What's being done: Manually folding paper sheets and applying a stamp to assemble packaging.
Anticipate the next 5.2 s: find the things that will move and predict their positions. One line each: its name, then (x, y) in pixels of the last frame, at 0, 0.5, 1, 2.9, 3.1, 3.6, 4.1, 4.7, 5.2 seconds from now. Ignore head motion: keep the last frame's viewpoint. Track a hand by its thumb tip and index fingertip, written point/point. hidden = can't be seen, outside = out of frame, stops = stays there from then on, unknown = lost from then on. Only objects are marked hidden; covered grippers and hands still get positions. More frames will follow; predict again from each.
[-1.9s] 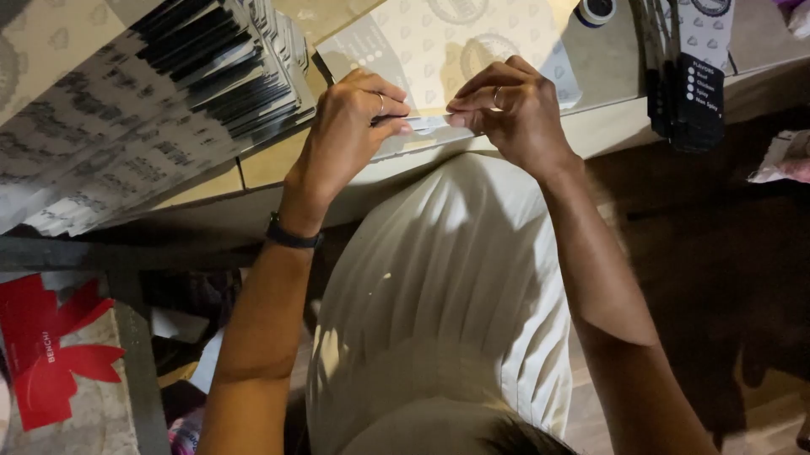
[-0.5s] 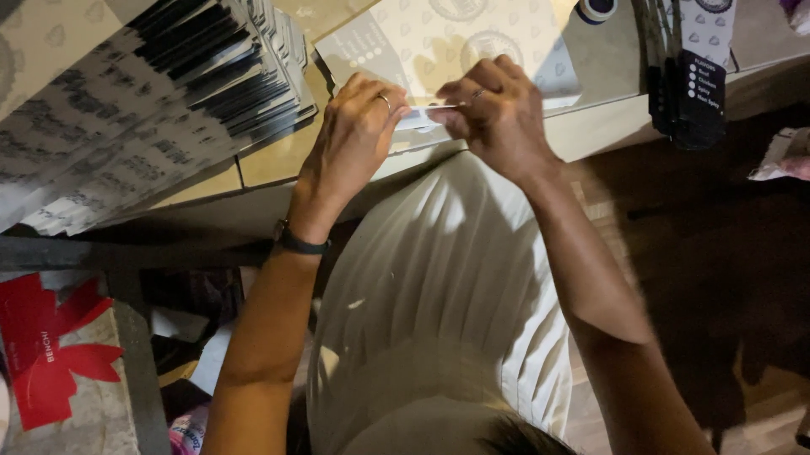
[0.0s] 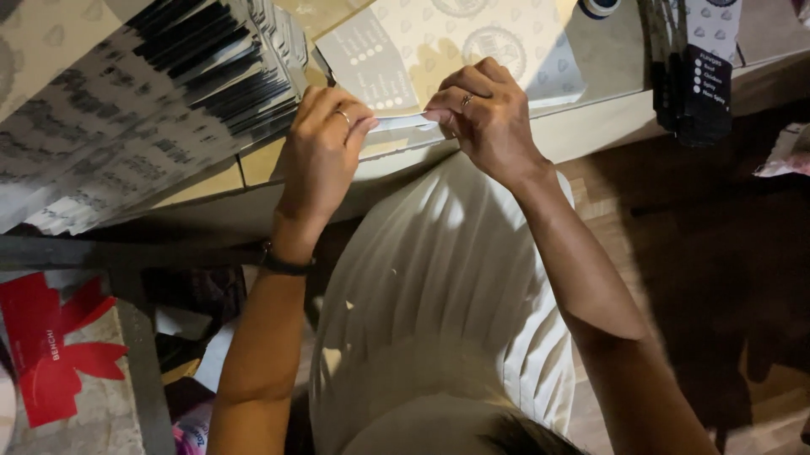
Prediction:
left hand: (375, 117)/(369, 116) (370, 114)/(359, 115) (370, 111)/(357, 119) (410, 143)/(416, 103) (404, 150)/(424, 110) (426, 174)/(431, 104) (405, 165)/(439, 103) (388, 159)/(445, 100) (391, 162)/(449, 99)
right hand: (436, 95)/(429, 111) (432, 100)/(426, 110) (419, 106)/(429, 100) (451, 101)/(459, 98) (451, 100)/(460, 98) (454, 97)/(467, 99) (478, 99)/(488, 92) (492, 94)/(508, 90) (504, 91)/(525, 88)

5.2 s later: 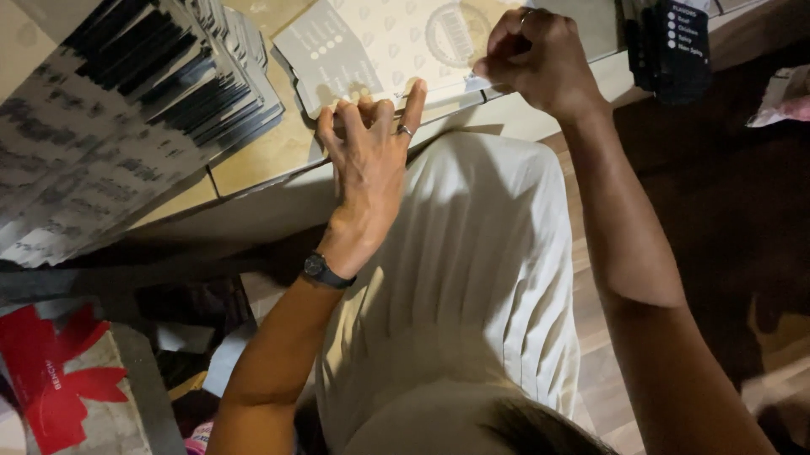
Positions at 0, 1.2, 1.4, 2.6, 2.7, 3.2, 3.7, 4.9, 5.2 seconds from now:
printed shawarma wrapper sheet: (405, 28) (409, 25) (408, 27) (406, 36) (405, 35) (404, 39) (405, 40) (405, 41) (404, 49)
small round black-and-white jar: hidden hidden (513, 44) (439, 83) (482, 71) (433, 85) (481, 74) hidden hidden
left hand: (367, 155)/(416, 83) (371, 121)/(414, 81) (373, 132)/(414, 82) (385, 140)/(411, 83) (375, 140)/(411, 83) (405, 145)/(407, 84) (414, 166)/(409, 86) (422, 100)/(421, 79) (343, 122)/(345, 110)
right hand: (473, 69)/(493, 63) outside (498, 55)/(525, 39) (425, 99)/(432, 63) (474, 81)/(467, 92) (437, 90)/(428, 64) (479, 88)/(483, 58) (442, 101)/(441, 80) (449, 94)/(441, 78)

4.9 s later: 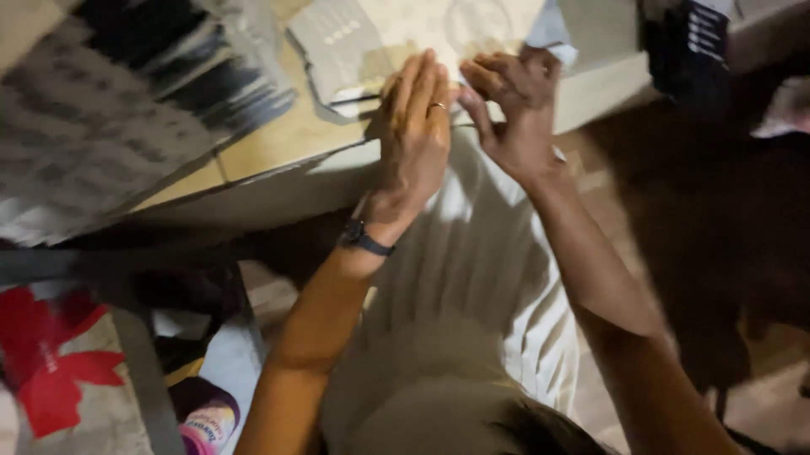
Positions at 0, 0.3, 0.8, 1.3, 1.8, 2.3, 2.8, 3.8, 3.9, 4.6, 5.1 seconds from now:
printed shawarma wrapper sheet: (428, 28) (426, 35) (426, 40) (428, 34) (427, 27) outside outside outside outside (432, 11) (437, 16)
left hand: (441, 89)/(442, 68) (358, 109)/(361, 96) (376, 94)/(375, 84) (299, 134)/(310, 114) (342, 104)/(349, 98) (353, 54)/(348, 42) (441, 116)/(423, 85) (445, 110)/(428, 91) (444, 103)/(426, 93) (459, 102)/(419, 72) (448, 102)/(414, 97)
right hand: (462, 92)/(461, 70) (469, 85)/(462, 68) (472, 89)/(462, 72) (469, 85)/(462, 68) (464, 77)/(460, 73) (474, 67)/(477, 72) (475, 50)/(488, 32) (453, 44)/(454, 56) (452, 48)/(454, 55) outside (420, 40)/(425, 42)

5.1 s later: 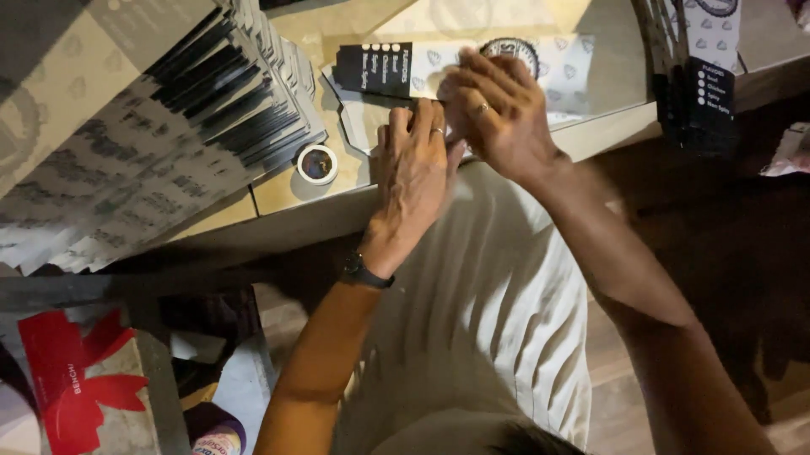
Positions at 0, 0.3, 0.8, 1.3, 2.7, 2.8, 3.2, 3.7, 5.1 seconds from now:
small round black-and-white jar: (316, 164) (316, 164) (316, 164) (316, 164) (316, 164) (316, 164) (316, 164) (316, 164) (369, 50)
left hand: (469, 145)/(436, 139) (425, 121)/(430, 112) (393, 105)/(398, 95) (384, 92)/(375, 110) (396, 93)/(414, 86) (393, 92)/(408, 94) (390, 88)/(399, 101) (492, 154)/(468, 87) (444, 119)/(442, 98)
right hand: (446, 90)/(451, 93) (455, 91)/(455, 104) (453, 98)/(451, 106) (519, 112)/(517, 110) (513, 109)/(525, 102) (518, 113)/(523, 114) (541, 109)/(537, 107) (549, 124)/(530, 116) (377, 68)/(364, 46)

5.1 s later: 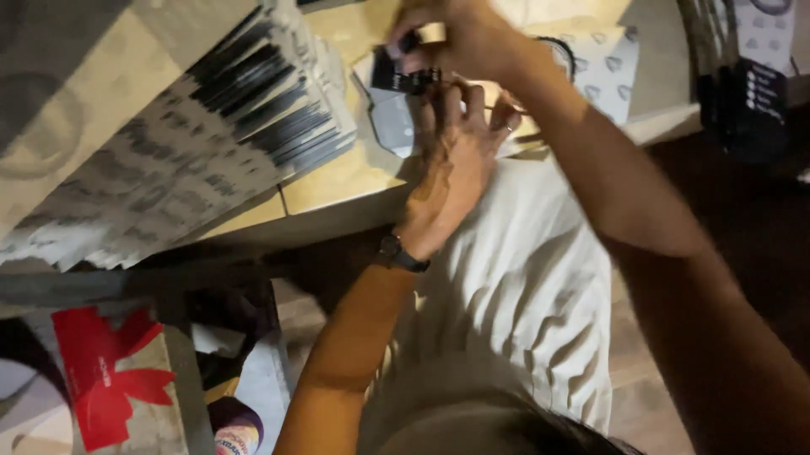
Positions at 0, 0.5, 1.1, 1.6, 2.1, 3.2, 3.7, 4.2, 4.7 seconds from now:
printed shawarma wrapper sheet: (506, 70) (516, 66) (513, 62) (515, 62) (520, 59) (538, 70) (526, 72) outside (755, 15)
small round black-and-white jar: (405, 45) (573, 33) (536, 41) (487, 55) (562, 35) (641, 48) (658, 33) (680, 25) (680, 25)
left hand: (480, 118)/(479, 96) (466, 118)/(500, 95) (490, 120)/(496, 96) (460, 136)/(498, 109) (459, 130)/(498, 101) (495, 115)/(495, 113) (474, 99)/(480, 97) (560, 24)/(563, 15) (479, 150)/(473, 130)
right hand: (409, 62)/(396, 40) (557, 51)/(552, 22) (514, 64)/(516, 45) (476, 73)/(475, 58) (540, 57)/(543, 34) (611, 59)/(618, 38) (651, 47)/(664, 11) (601, 55)/(611, 46) (751, 38)/(768, 33)

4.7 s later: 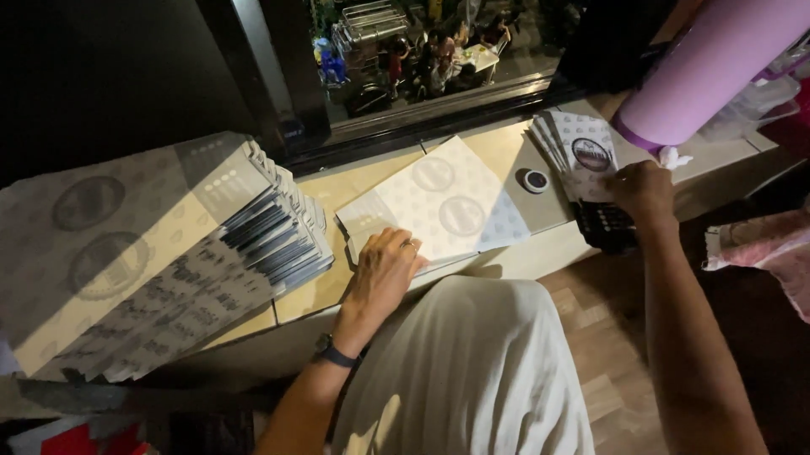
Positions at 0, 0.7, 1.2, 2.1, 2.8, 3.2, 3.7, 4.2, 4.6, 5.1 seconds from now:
left hand: (423, 264)/(417, 251) (419, 254)/(417, 248) (418, 253)/(418, 242) (417, 250)/(419, 242) (415, 248)/(415, 246) (416, 252)/(417, 245) (419, 253)/(414, 245) (418, 254)/(416, 244) (416, 245)/(411, 245) (380, 252)/(374, 255)
right hand: (603, 179)/(614, 175) (478, 243)/(468, 230) (476, 238)/(471, 229) (475, 230)/(477, 232) (467, 241)/(472, 236) (464, 239)/(470, 234) (469, 239)/(472, 235) (463, 236)/(467, 230) (447, 242)/(452, 239) (436, 241)/(438, 246)

